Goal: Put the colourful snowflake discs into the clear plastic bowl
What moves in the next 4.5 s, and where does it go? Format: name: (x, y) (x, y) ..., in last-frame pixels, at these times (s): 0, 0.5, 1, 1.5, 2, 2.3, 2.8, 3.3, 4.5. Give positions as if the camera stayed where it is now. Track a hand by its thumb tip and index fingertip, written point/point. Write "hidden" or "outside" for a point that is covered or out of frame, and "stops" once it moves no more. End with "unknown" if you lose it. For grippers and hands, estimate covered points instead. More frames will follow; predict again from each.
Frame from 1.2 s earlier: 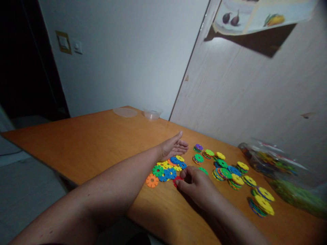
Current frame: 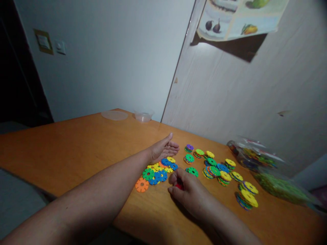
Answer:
red snowflake disc: (178, 186) (193, 173) (192, 173) (192, 170) hidden hidden hidden hidden hidden
yellow snowflake disc: (171, 160) (171, 160) (171, 160) (171, 160) (174, 165) (173, 165) (180, 161) (193, 171) hidden
blue snowflake disc: (174, 166) (174, 166) (174, 166) (174, 166) (174, 166) (174, 166) (174, 166) (174, 166) (193, 170)
right hand: (172, 191)/(173, 187) (191, 159)/(194, 154) (191, 164)/(191, 160) (188, 175)/(190, 165) (179, 172)/(178, 166) (175, 170)/(175, 171) (187, 162)/(187, 166) (200, 165)/(203, 172) (199, 165)/(202, 173)

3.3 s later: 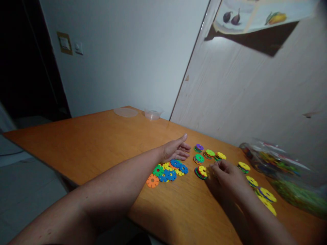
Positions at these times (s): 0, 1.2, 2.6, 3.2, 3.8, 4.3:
blue snowflake disc: (183, 169) (204, 171) (204, 172) hidden hidden hidden
blue snowflake disc: (175, 163) (175, 163) (207, 168) (205, 170) (204, 172) hidden
blue snowflake disc: hidden hidden (177, 165) (177, 165) (210, 166) hidden
right hand: (211, 166)/(214, 173) (210, 166)/(213, 174) (215, 166)/(216, 175) (183, 169)/(183, 168) (214, 165)/(216, 173) (186, 171)/(185, 174)

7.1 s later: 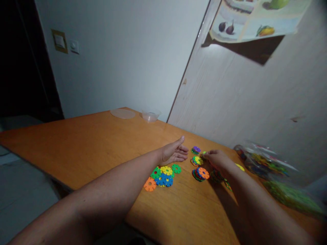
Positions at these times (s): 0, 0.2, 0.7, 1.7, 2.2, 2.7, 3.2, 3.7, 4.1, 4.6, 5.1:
green snowflake disc: (176, 169) (176, 169) (175, 168) (198, 160) stops
blue snowflake disc: (168, 180) (168, 180) (168, 180) (168, 180) (170, 183) (184, 186) (188, 192) (210, 209) (225, 211) hidden hidden
left hand: (183, 137)/(188, 152) (181, 136)/(188, 150) (181, 135)/(188, 149) (180, 135)/(188, 149) (174, 131)/(183, 143) (166, 130)/(177, 139) (165, 132)/(173, 143) (184, 156)/(182, 158) (174, 145)/(174, 149) (193, 159)/(190, 163) (196, 160)/(195, 166)
right hand: (202, 154)/(206, 160) (193, 156)/(195, 159) (178, 172)/(178, 169) (202, 155)/(206, 157) (164, 186)/(170, 180) (176, 185)/(180, 181) (180, 188)/(183, 185) (202, 203)/(206, 201) (217, 205)/(222, 205) (210, 185)/(209, 189) (204, 182)/(205, 188)

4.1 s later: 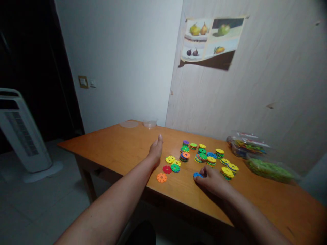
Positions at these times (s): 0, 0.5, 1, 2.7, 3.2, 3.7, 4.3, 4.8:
blue snowflake disc: (197, 176) hidden hidden (176, 168) (199, 165) (197, 165) stops
green snowflake disc: (175, 168) (175, 168) (175, 168) hidden (196, 168) hidden hidden hidden
orange snowflake disc: (162, 178) (162, 178) (162, 178) (162, 178) (162, 178) (162, 178) (173, 186) (196, 178)
left hand: (160, 137)/(165, 143) (176, 146)/(178, 152) (177, 146)/(181, 153) (172, 142)/(175, 149) (173, 142)/(175, 150) unknown
right hand: (197, 177)/(201, 177) (192, 164)/(192, 167) (187, 162)/(188, 167) (176, 170)/(180, 172) (199, 165)/(202, 165) (174, 172)/(175, 173) (174, 186)/(175, 182) (197, 177)/(199, 179)

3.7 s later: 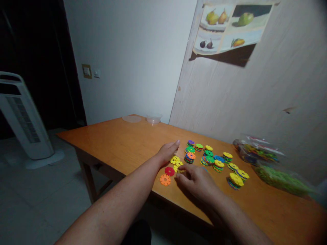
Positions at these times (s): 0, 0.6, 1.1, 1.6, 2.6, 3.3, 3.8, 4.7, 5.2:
orange snowflake disc: (166, 180) (177, 186) (201, 181) (209, 170) (204, 169) (204, 169) hidden hidden hidden
yellow snowflake disc: (177, 169) (177, 169) (177, 169) (177, 169) (181, 177) (203, 177) (203, 169) stops
right hand: (179, 174)/(180, 175) (178, 190)/(180, 186) (203, 181)/(205, 183) (214, 167)/(212, 175) (180, 184)/(183, 186) (208, 182)/(207, 185) (212, 173)/(210, 173) (233, 166)/(229, 168) (192, 173)/(193, 178)

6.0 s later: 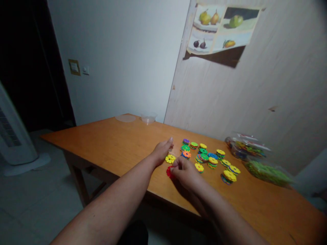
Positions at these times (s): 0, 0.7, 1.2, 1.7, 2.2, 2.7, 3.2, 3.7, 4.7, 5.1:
red snowflake disc: (169, 172) (199, 166) (198, 167) (198, 167) hidden hidden hidden hidden hidden hidden
yellow snowflake disc: (176, 163) (176, 163) (175, 163) (198, 163) (199, 165) (199, 166) hidden hidden hidden hidden
yellow snowflake disc: (170, 159) (170, 159) (170, 159) (170, 159) (170, 159) (170, 159) (170, 159) (170, 159) (181, 162) (202, 165)
yellow snowflake disc: hidden hidden hidden (173, 157) (173, 157) (173, 159) (179, 162) (200, 165) (199, 166) (198, 167)
right hand: (173, 169)/(175, 168) (203, 161)/(203, 164) (174, 165)/(177, 168) (203, 162)/(203, 169) (206, 161)/(205, 168) (172, 165)/(174, 166) (183, 164)/(185, 168) (208, 163)/(208, 170) (187, 163)/(188, 168) (210, 165)/(209, 172)

